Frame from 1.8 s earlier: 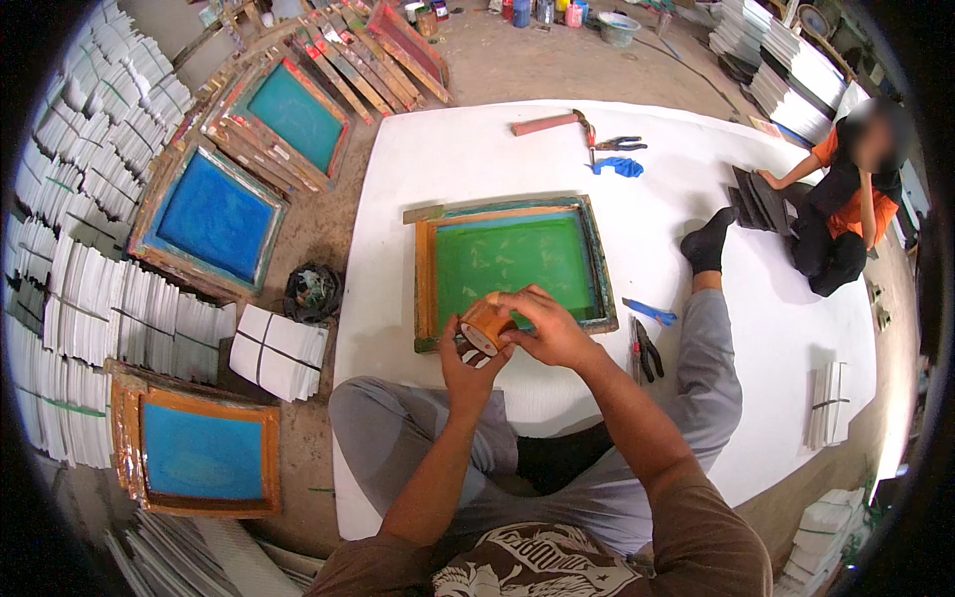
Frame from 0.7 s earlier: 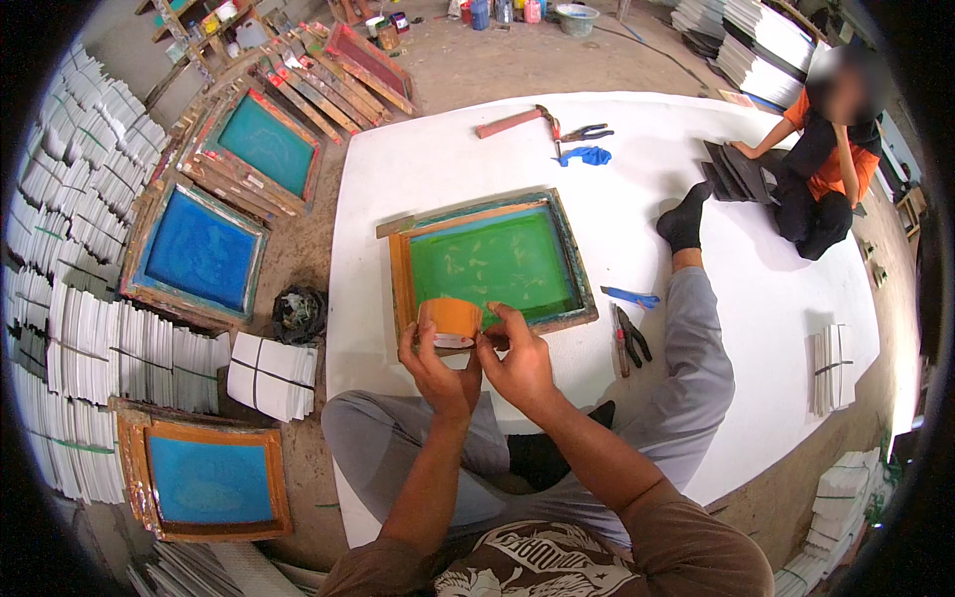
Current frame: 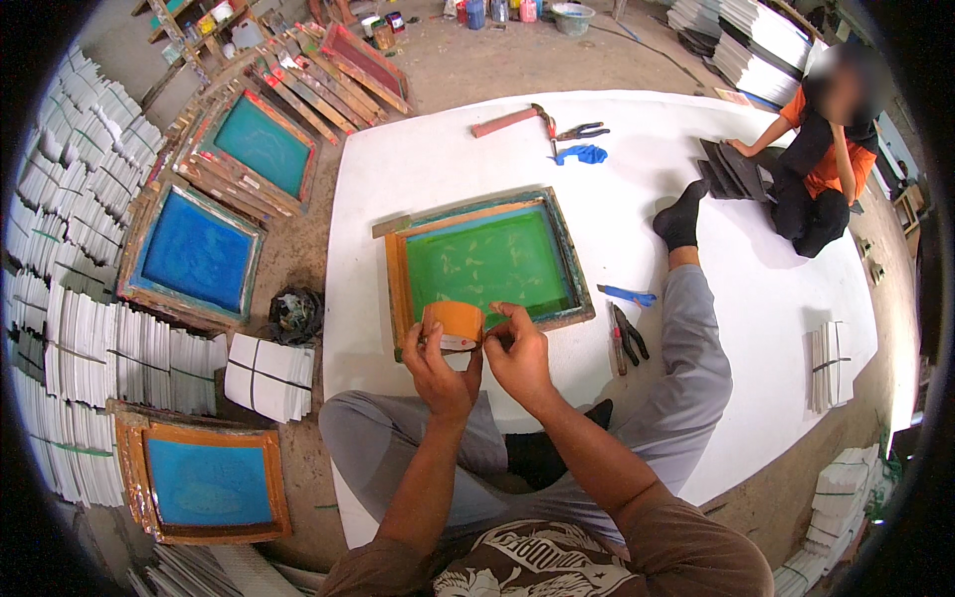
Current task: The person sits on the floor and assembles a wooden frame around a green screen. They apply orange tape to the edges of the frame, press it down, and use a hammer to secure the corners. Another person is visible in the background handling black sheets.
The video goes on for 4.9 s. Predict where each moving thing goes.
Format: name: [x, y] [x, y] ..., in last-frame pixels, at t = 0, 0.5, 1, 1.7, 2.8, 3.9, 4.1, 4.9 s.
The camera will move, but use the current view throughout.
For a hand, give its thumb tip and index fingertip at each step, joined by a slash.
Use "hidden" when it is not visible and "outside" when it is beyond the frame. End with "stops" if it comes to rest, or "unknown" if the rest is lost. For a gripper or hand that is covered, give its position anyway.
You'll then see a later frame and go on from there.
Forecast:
orange tape roll: [452, 325] [456, 324] [461, 326] [486, 343] [500, 362] [590, 343] [582, 344] [600, 337]
left hand: [477, 346]/[435, 323] [477, 345]/[443, 322] [476, 347]/[453, 323] [504, 362]/[466, 334] [475, 346]/[475, 348] [403, 346]/[396, 351] [398, 335]/[396, 343] [401, 349]/[399, 357]
right hand: [490, 337]/[497, 306] [491, 330]/[504, 311] [498, 336]/[503, 307] [504, 342]/[517, 316] [503, 377]/[509, 342] [601, 339]/[598, 321] [587, 348]/[586, 331] [588, 360]/[594, 324]

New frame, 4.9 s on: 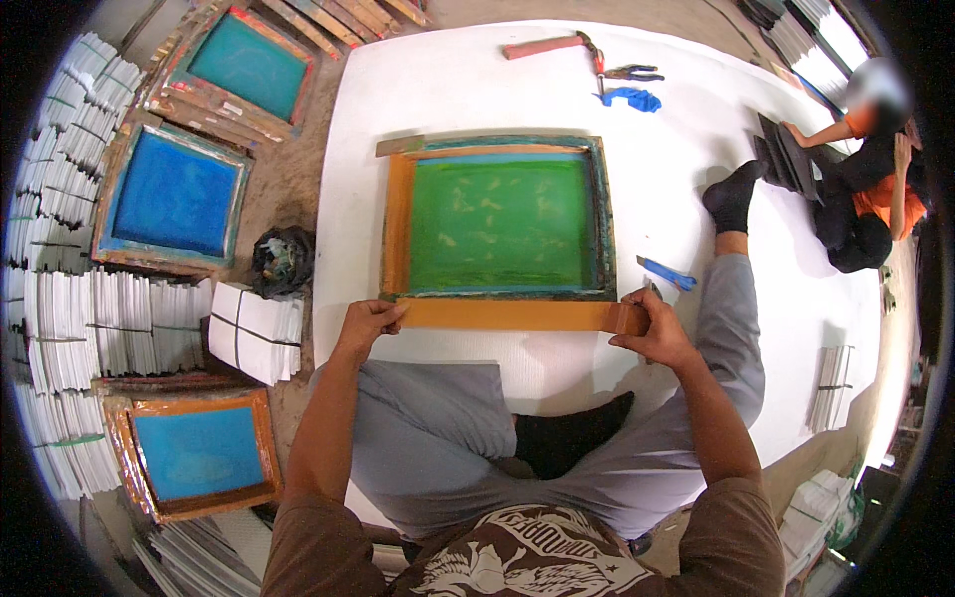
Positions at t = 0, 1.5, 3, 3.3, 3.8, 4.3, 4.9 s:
orange tape roll: [631, 319] [632, 296] [623, 295] [620, 295] [625, 292] [637, 292] [637, 292]
strip of orange tape: [507, 313] [505, 298] [503, 296] [501, 294] [498, 291] stops
blue utility knife: [667, 273] [667, 273] [667, 273] [667, 273] [667, 273] [674, 263] [612, 294]
left hand: [401, 306]/[398, 313] [397, 296]/[388, 300] [397, 295]/[383, 297] [396, 292]/[384, 297] stops
right hand: [614, 343]/[626, 303] [625, 313]/[628, 283] [611, 304]/[613, 287] [605, 310]/[612, 282] [614, 293]/[624, 263] [668, 277]/[675, 270] [613, 307]/[616, 294]

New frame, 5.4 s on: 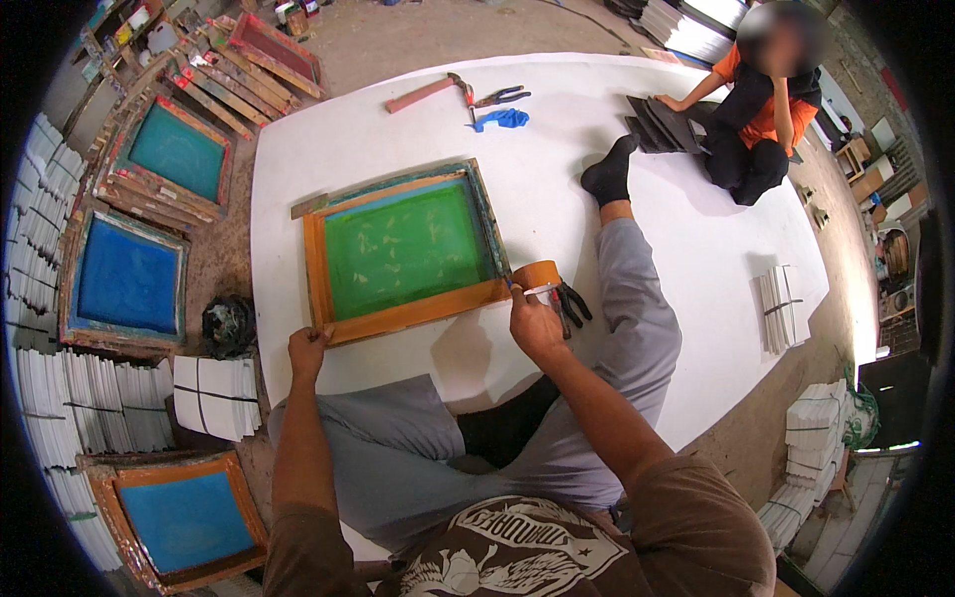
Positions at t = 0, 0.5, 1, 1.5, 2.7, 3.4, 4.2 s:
orange tape roll: [537, 279] [537, 279] [537, 279] [553, 247] stops
strip of orange tape: [419, 312] [422, 310] [415, 314] [412, 312] [412, 303] [415, 291] [407, 292]
blue utility knife: [513, 287] [524, 320] [549, 252] [573, 274] stops
left hand: [331, 330]/[320, 339] [333, 328]/[324, 336] [325, 328]/[320, 338] [314, 324]/[312, 328] [310, 318]/[309, 319] stops
right hand: [521, 307]/[520, 289] [532, 326]/[532, 314] [552, 263]/[563, 248] [562, 259]/[560, 235] [507, 286]/[512, 279] [513, 263]/[522, 254] [502, 275]/[501, 270]

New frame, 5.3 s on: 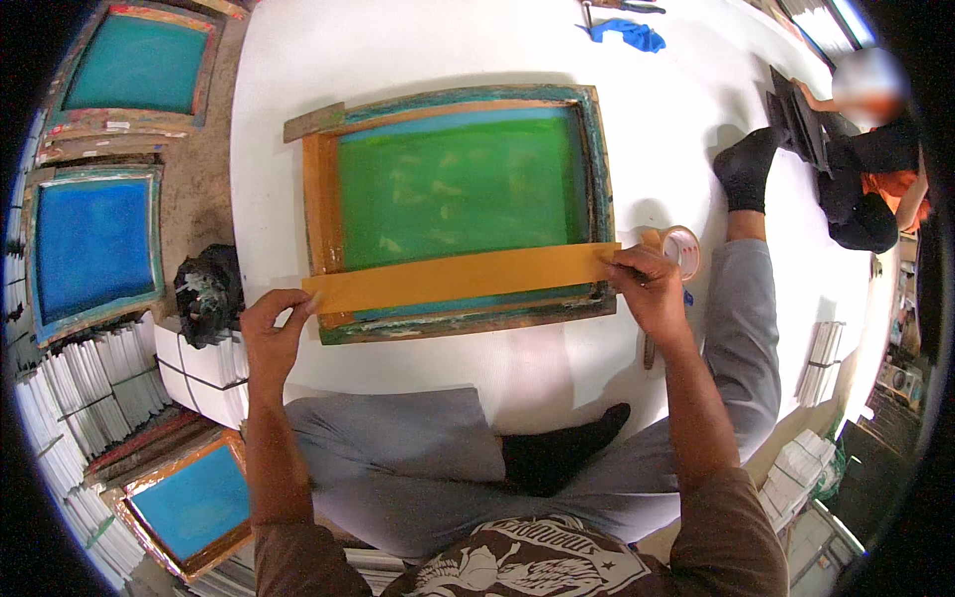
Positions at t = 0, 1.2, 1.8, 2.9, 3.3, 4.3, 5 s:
strip of orange tape: [461, 275] [336, 257] [188, 281] [179, 399] [235, 387] [427, 304] [467, 277]
left hand: [309, 304]/[301, 294] [173, 306]/[166, 290] [94, 229]/[94, 211] [116, 359]/[100, 338] [103, 508]/[84, 499] [224, 342]/[219, 329] [323, 298]/[319, 287]
right hand: [610, 268]/[612, 260] [521, 242]/[520, 229] [409, 300]/[397, 297] [330, 264]/[326, 201] [350, 374]/[332, 346] [589, 291]/[586, 283] [610, 267]/[621, 241]

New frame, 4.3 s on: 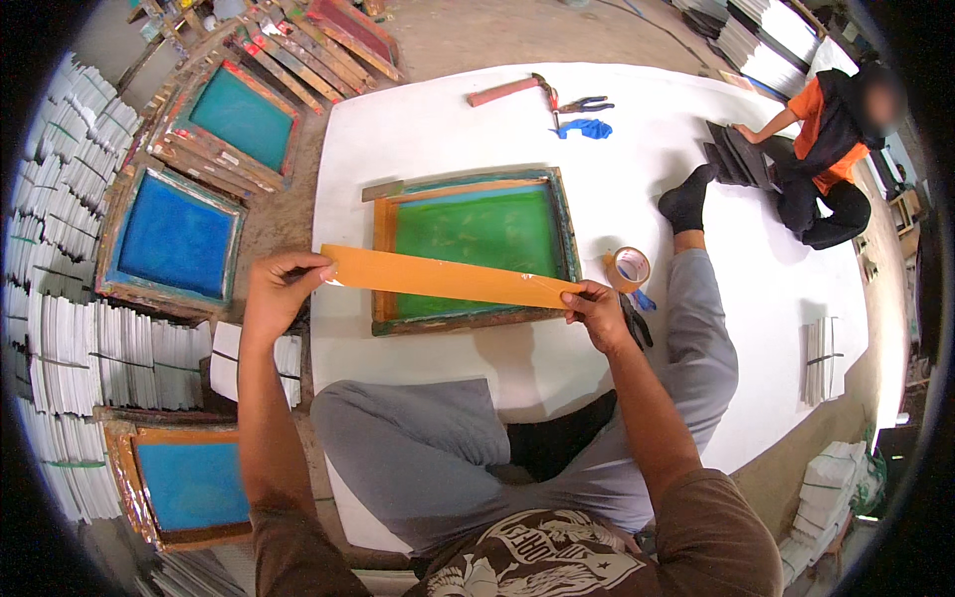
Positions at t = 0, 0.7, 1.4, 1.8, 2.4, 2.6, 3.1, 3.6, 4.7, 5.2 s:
strip of orange tape: [452, 279] [479, 293] [477, 306] [477, 309] [477, 314] stops
left hand: [327, 271]/[326, 263] [376, 305]/[374, 301] [378, 316]/[375, 310] [375, 319]/[375, 314] [384, 329]/[383, 326] [387, 330]/[383, 329] [388, 323]/[388, 321] [385, 328]/[386, 327] stops
right hand: [564, 295]/[563, 294] [582, 285]/[588, 267] [579, 300]/[582, 295] [575, 302]/[577, 297] [577, 304]/[575, 297] [578, 303]/[577, 297] [576, 300]/[574, 295] [574, 303]/[572, 300] [575, 306]/[579, 308] [576, 308]/[581, 309]

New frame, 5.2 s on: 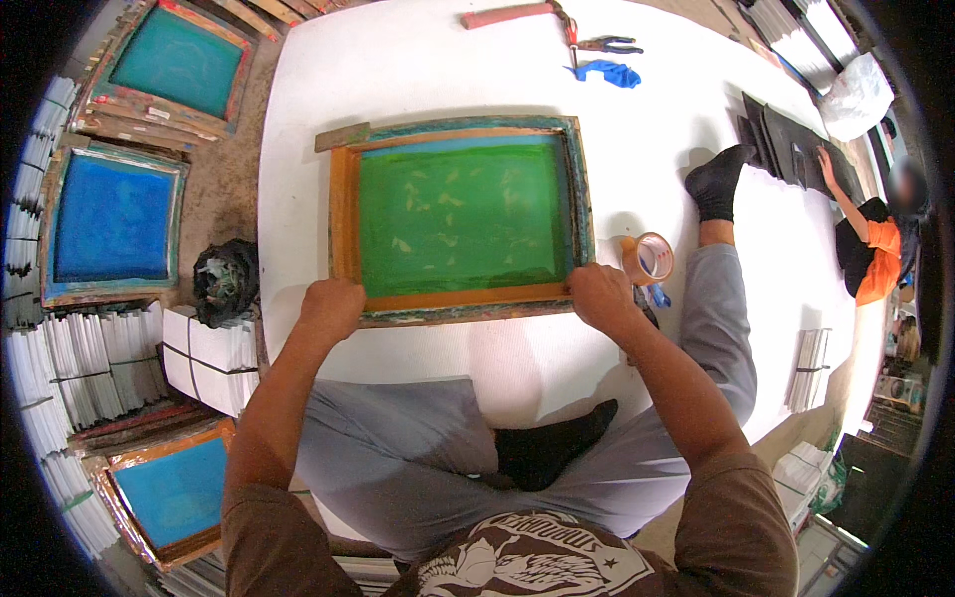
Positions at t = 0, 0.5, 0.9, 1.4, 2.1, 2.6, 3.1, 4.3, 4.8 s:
left hand: [343, 310]/[344, 309] [345, 309]/[344, 307] [346, 307]/[346, 305] [351, 307]/[348, 301] [351, 309]/[352, 303] [353, 307]/[353, 300] [348, 304]/[345, 304] [344, 299]/[345, 289] [348, 315]/[351, 311]
right hand: [579, 290]/[584, 292] [578, 289]/[582, 291] [576, 288]/[581, 288] [576, 284]/[577, 285] [567, 282]/[571, 284] [573, 279]/[570, 273] [583, 269]/[574, 262] [587, 276]/[579, 270] [583, 289]/[570, 281]

